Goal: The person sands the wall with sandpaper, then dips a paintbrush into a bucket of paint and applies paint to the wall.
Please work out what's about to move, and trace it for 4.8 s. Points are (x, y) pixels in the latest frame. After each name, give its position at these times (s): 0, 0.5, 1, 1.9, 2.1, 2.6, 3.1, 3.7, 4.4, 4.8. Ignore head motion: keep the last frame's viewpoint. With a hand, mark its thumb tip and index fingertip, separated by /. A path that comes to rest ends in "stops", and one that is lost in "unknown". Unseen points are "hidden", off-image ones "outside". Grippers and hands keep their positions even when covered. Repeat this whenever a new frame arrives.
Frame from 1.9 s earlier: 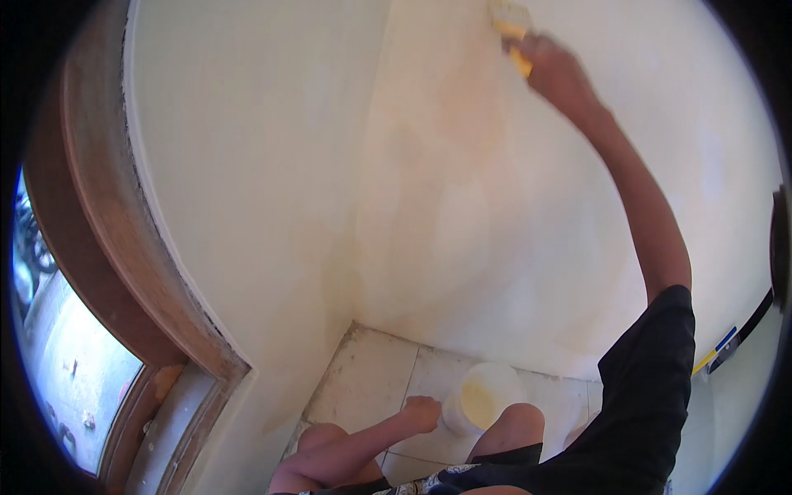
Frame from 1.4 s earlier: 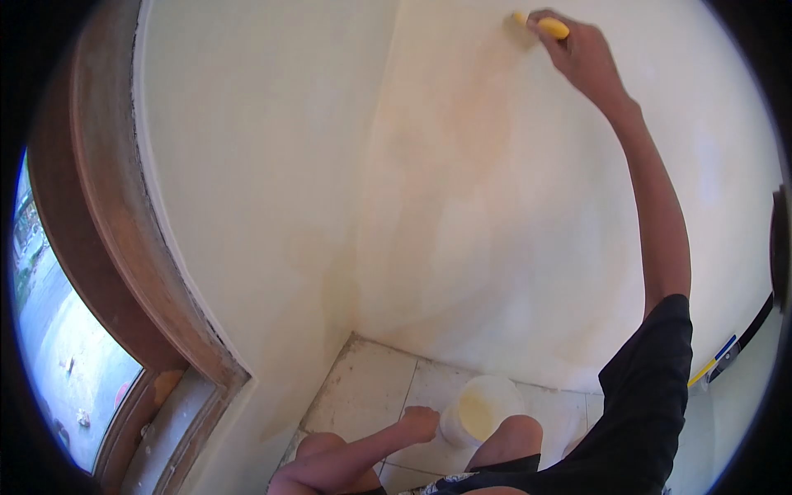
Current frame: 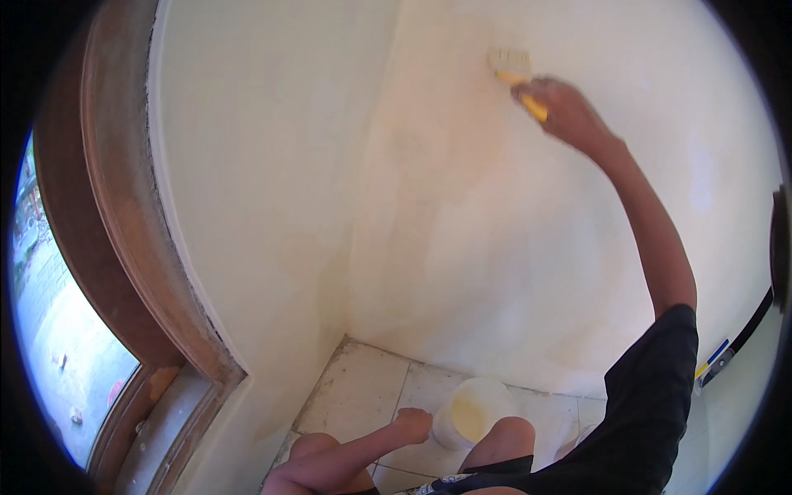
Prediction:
yellow-handled paintbrush: (516, 83) (524, 28) (540, 31) (450, 94) (397, 197) (402, 108) (388, 274) (532, 384) (507, 397) (494, 403)
left hand: (425, 438)/(421, 424) (422, 433)/(420, 425) (427, 436)/(421, 422) (421, 432)/(423, 424) (421, 432)/(423, 424) (424, 431)/(423, 421) (419, 431)/(416, 417) (541, 437)/(535, 428) (541, 442)/(536, 437) (544, 439)/(542, 434)
right hand: (530, 100)/(521, 90) (533, 46)/(526, 36) (537, 38)/(535, 26) (448, 98)/(444, 92) (399, 221)/(391, 218) (402, 108)/(392, 97) (394, 272)/(396, 270) (543, 375)/(540, 382) (481, 419)/(481, 417) (495, 403)/(493, 401)

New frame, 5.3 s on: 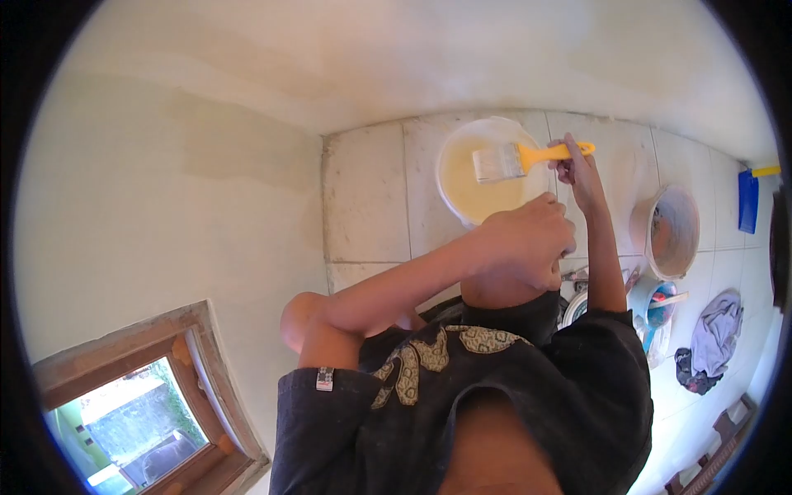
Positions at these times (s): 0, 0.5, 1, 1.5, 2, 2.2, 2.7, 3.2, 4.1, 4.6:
yellow-handled paintbrush: (530, 156) (538, 180) (535, 177) (538, 178) (550, 169) (541, 148) (199, 99) (115, 110) (196, 122) (221, 106)
left hand: (554, 271)/(551, 254) (540, 271)/(546, 248) (540, 261)/(534, 242) (533, 262)/(529, 250) (515, 264)/(504, 251) (423, 269)/(422, 263) (397, 227)/(391, 215) (395, 227)/(383, 210) (396, 230)/(383, 211) (393, 239)/(381, 225)
right hand: (566, 137)/(551, 147) (580, 183)/(564, 177) (572, 175)/(559, 174) (569, 177)/(558, 176) (576, 160)/(562, 163) (575, 139)/(558, 142) (197, 66)/(206, 76) (114, 78)/(118, 89) (185, 104)/(198, 115) (224, 86)/(226, 93)

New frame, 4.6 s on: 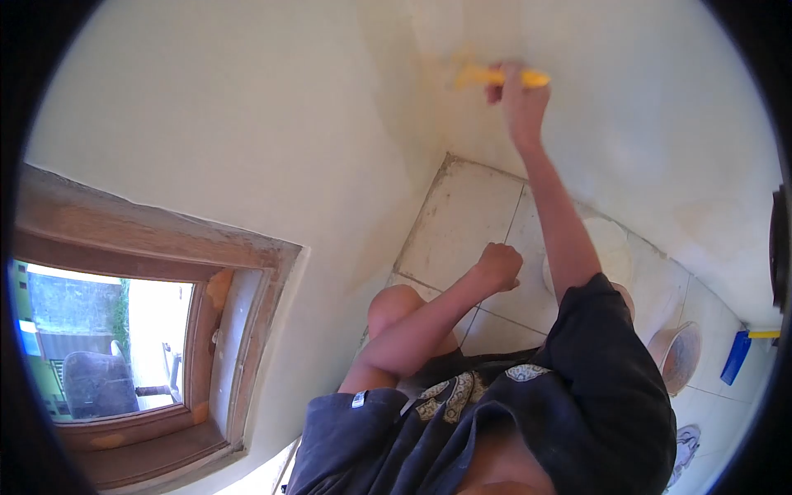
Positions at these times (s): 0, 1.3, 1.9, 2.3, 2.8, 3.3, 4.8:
yellow-handled paintbrush: (480, 77) (455, 110) (469, 76) (471, 148) (473, 111) (457, 93) (456, 85)
right hand: (504, 65)/(491, 70) (486, 112)/(472, 114) (500, 86)/(485, 84) (481, 137)/(474, 141) (500, 116)/(489, 116) (463, 83)/(461, 88) (461, 77)/(462, 83)

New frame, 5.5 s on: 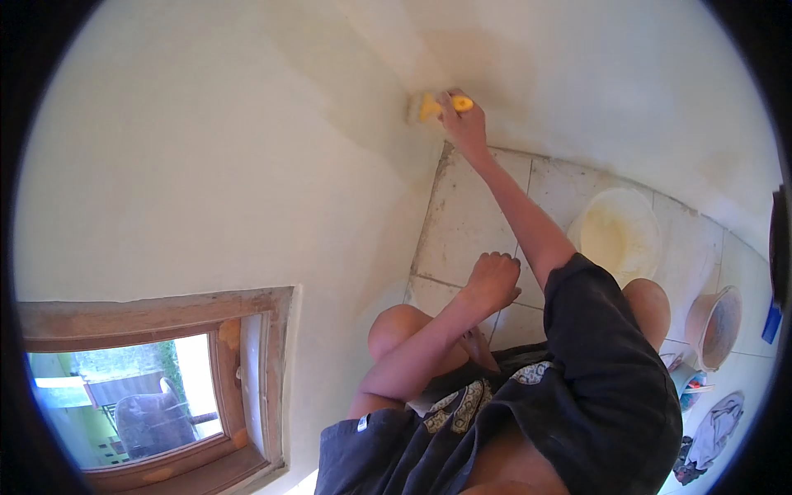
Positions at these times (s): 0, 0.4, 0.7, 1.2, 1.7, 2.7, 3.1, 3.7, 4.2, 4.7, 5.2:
yellow-handled paintbrush: (433, 106) (399, 53) (468, 147) (447, 110) (452, 108) (460, 134) (456, 76) (479, 127) (618, 241) (608, 247) (605, 242)
left hand: (516, 291)/(509, 272) (512, 295)/(506, 278) (513, 289)/(505, 274) (510, 288)/(503, 272) (510, 290)/(503, 273) (510, 292)/(506, 271) (509, 293)/(504, 274) (510, 286)/(511, 277) (514, 282)/(517, 280) (527, 291)/(524, 280) (530, 292)/(524, 280)
right hand: (442, 95)/(441, 103) (444, 58)/(429, 63) (475, 136)/(471, 142) (480, 115)/(467, 117) (475, 105)/(464, 110) (478, 123)/(468, 130) (482, 78)/(468, 83) (491, 75)/(496, 86) (626, 237)/(625, 236) (620, 252)/(615, 246) (613, 249)/(610, 242)

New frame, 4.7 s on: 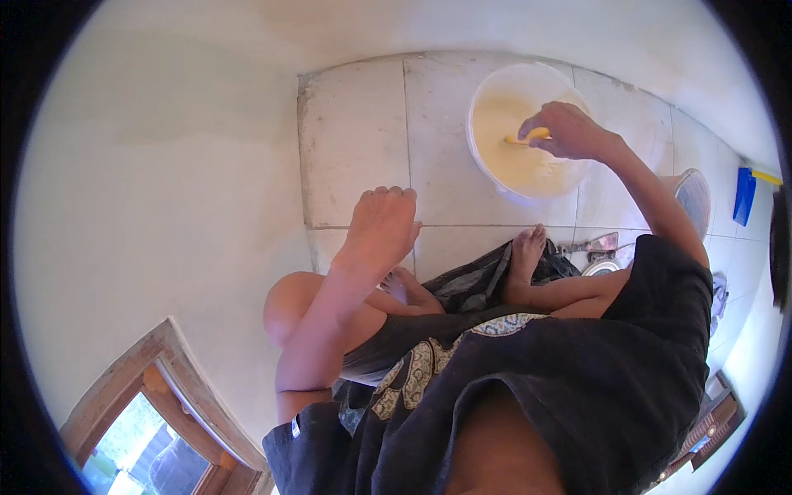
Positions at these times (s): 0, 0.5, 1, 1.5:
yellow-handled paintbrush: (520, 140) (515, 134) (504, 129) (508, 112)
right hand: (538, 144)/(529, 137) (528, 141)/(522, 132) (520, 136)/(514, 130) (518, 124)/(512, 115)

